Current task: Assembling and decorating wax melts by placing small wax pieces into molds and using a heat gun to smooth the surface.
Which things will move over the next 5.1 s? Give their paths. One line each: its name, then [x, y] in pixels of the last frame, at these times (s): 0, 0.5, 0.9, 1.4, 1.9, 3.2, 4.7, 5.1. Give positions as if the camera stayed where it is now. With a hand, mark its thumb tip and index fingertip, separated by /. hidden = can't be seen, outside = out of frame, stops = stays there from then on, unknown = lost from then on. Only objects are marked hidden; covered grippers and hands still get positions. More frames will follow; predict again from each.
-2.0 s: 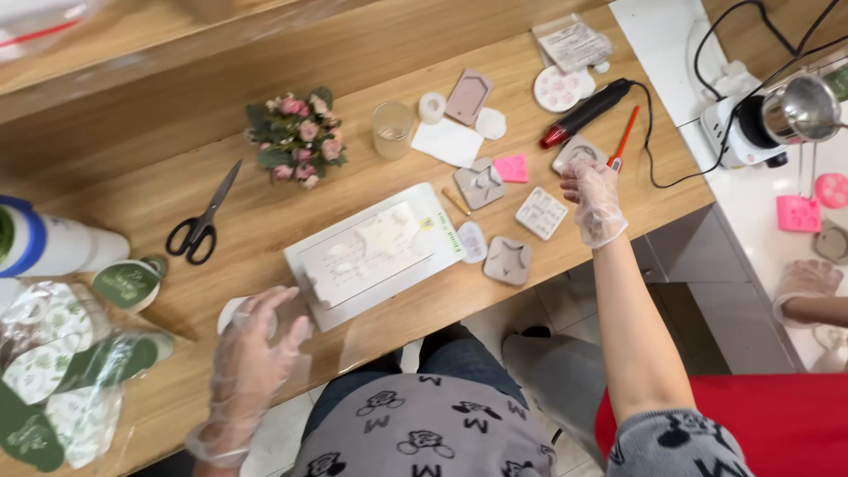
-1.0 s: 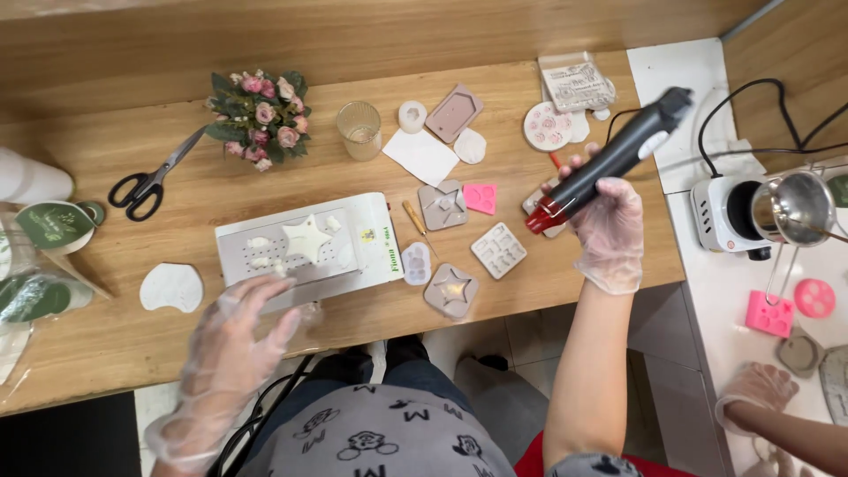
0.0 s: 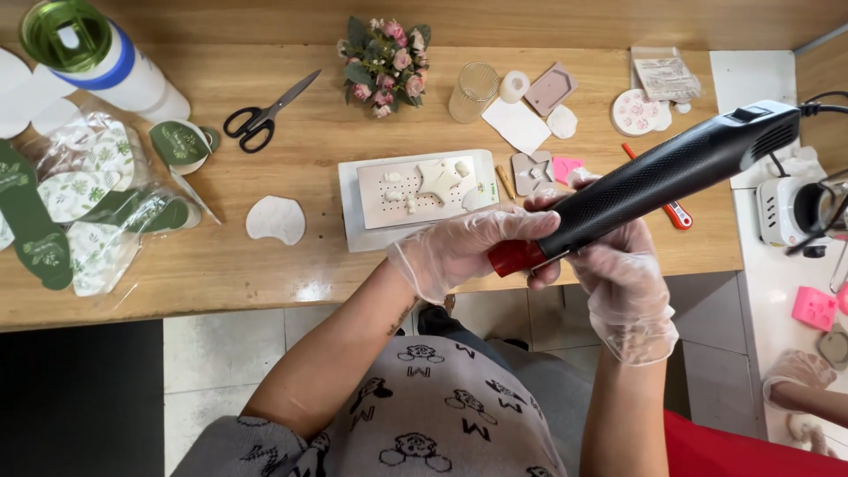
black heat gun with red nozzle: [649, 183] [626, 185] [616, 189] [612, 189] [624, 219] [534, 145] [496, 135] [506, 123]
left hand: [554, 220]/[559, 238] [564, 261]/[555, 243] [533, 215]/[549, 238] [519, 197]/[525, 231] [515, 225]/[536, 246] [424, 185]/[419, 124] [422, 182]/[417, 159] [423, 182]/[420, 152]
right hand: [572, 259]/[580, 183] [613, 187]/[624, 186] [566, 239]/[564, 194] [573, 208]/[585, 185] [764, 206]/[670, 159] [496, 157]/[525, 125] [453, 155]/[471, 117] [467, 144]/[491, 105]

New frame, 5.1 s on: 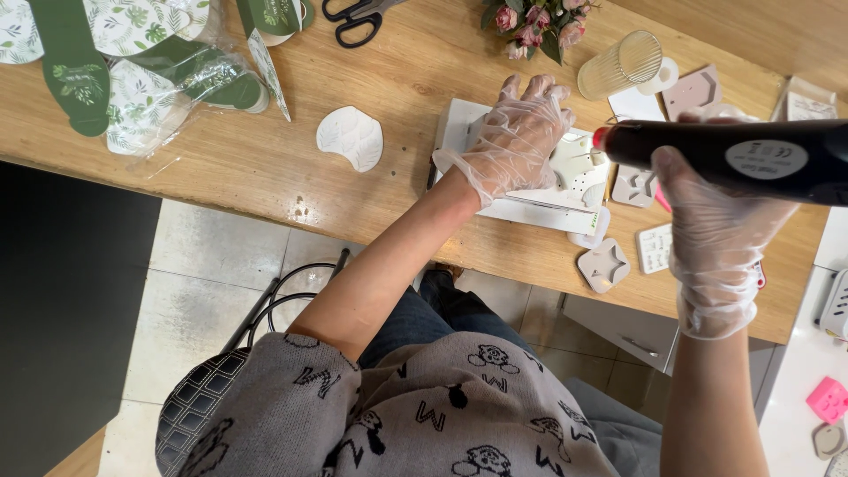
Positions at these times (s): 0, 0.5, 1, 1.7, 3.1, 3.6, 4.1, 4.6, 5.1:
black heat gun with red nozzle: [735, 155] [755, 148] [757, 181] outside outside [847, 246] outside outside outside
small white wax block: [491, 159] [491, 159] [491, 159] [491, 159] [491, 159] [491, 159] [491, 159] [514, 171] [539, 184]
left hand: [545, 168]/[555, 133] [540, 159]/[552, 121] [544, 168]/[552, 114] [774, 323]/[747, 228] unknown
right hand: [661, 160]/[731, 128] [685, 152]/[742, 127] [683, 182]/[778, 144] outside [838, 274]/outside [815, 269]/[843, 269] outside [658, 229]/[657, 222] [599, 242]/[600, 234]

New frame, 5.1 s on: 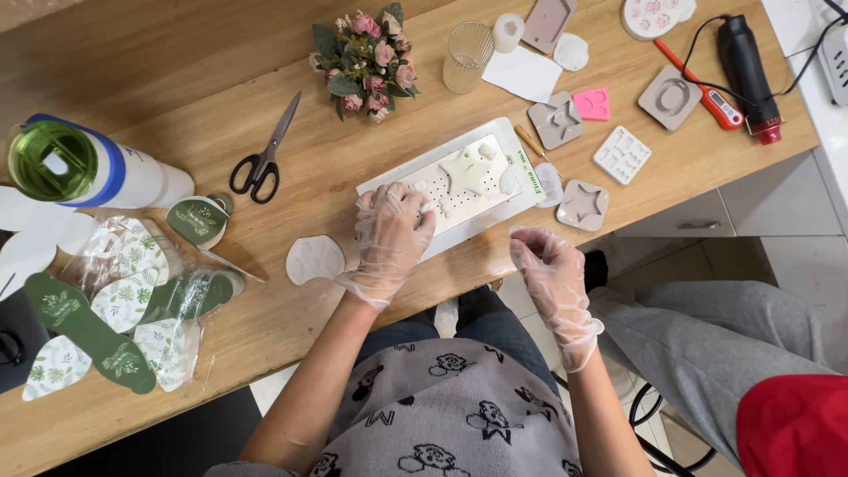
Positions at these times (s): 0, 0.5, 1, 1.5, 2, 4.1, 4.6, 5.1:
small white wax block: [451, 227] [472, 228] [489, 222] [503, 218] hidden outside outside outside
left hand: [432, 213]/[425, 205] [472, 232]/[474, 224] [494, 230]/[498, 213] [502, 219]/[495, 197] [587, 256]/[591, 228] outside outside outside
right hand: [512, 248]/[511, 239] [485, 236]/[484, 222] [496, 223]/[498, 215] [498, 234]/[505, 211] [583, 262]/[590, 242] outside outside unknown

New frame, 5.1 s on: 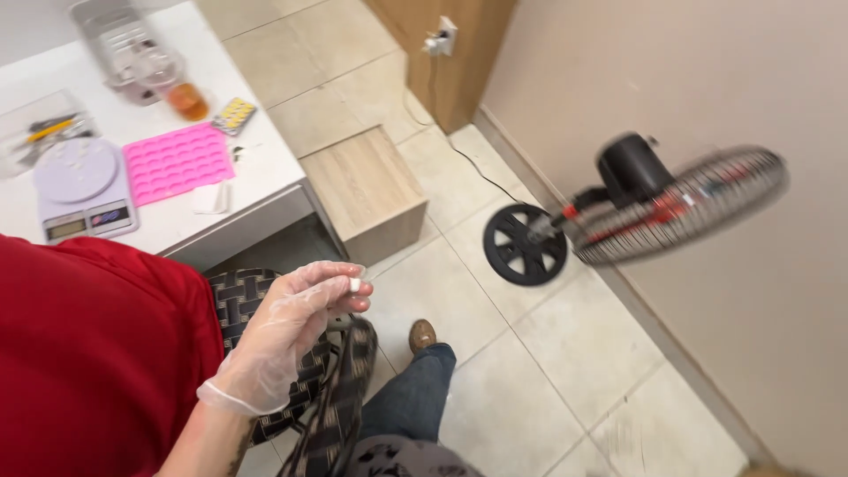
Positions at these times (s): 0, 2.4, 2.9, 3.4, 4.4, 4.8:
metal tweezers: hidden [169, 127] [182, 122] [228, 96] outside outside
small white wax block: [354, 284] hidden hidden hidden outside outside

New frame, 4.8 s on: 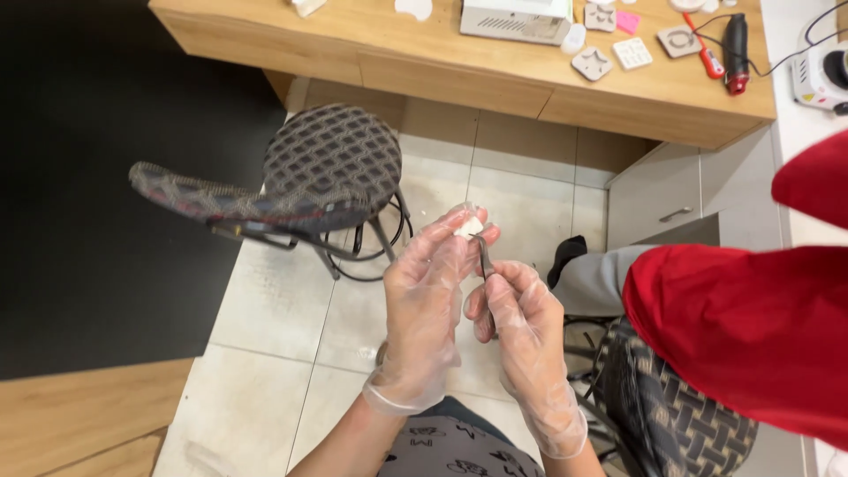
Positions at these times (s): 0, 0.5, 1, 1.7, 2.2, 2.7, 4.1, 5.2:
metal tweezers: [488, 272] [474, 143] [464, 48] outside outside outside outside outside
small white wax block: [469, 228] [450, 78] outside outside outside outside outside outside
left hand: [458, 245]/[467, 215] [442, 101]/[447, 80] [438, 16]/[434, 2] outside outside outside outside outside
right hand: [496, 284]/[482, 273] [481, 159]/[470, 153] [477, 54]/[465, 56] outside outside outside outside outside

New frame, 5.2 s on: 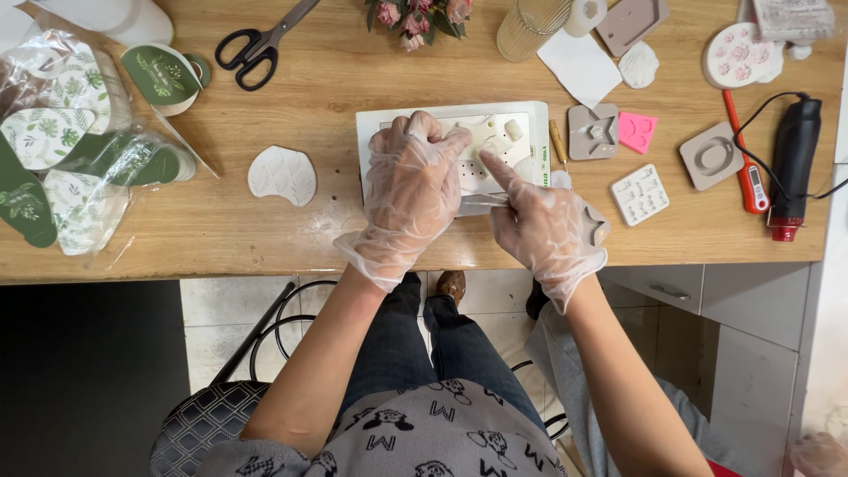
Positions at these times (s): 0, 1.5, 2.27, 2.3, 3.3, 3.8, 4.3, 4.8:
metal tweezers: [493, 200] [578, 210] [493, 227] [491, 227] [471, 222] [475, 218] [495, 211] [514, 172]
small narrow white wax figure: [438, 170] [438, 170] hidden hidden [441, 196] [450, 194] [474, 177] [487, 145]
left hand: [456, 156]/[467, 142] [414, 174]/[421, 153] [431, 198]/[426, 186] [432, 200]/[428, 186] [444, 203]/[452, 187] [460, 209]/[458, 188] [469, 208]/[464, 174] [478, 183]/[469, 151]
right hand: [511, 203]/[491, 150] [561, 218]/[554, 174] [492, 240]/[487, 232] [490, 239]/[484, 231] [472, 231]/[458, 230] [477, 228]/[463, 225] [498, 218]/[482, 218] [517, 178]/[508, 184]

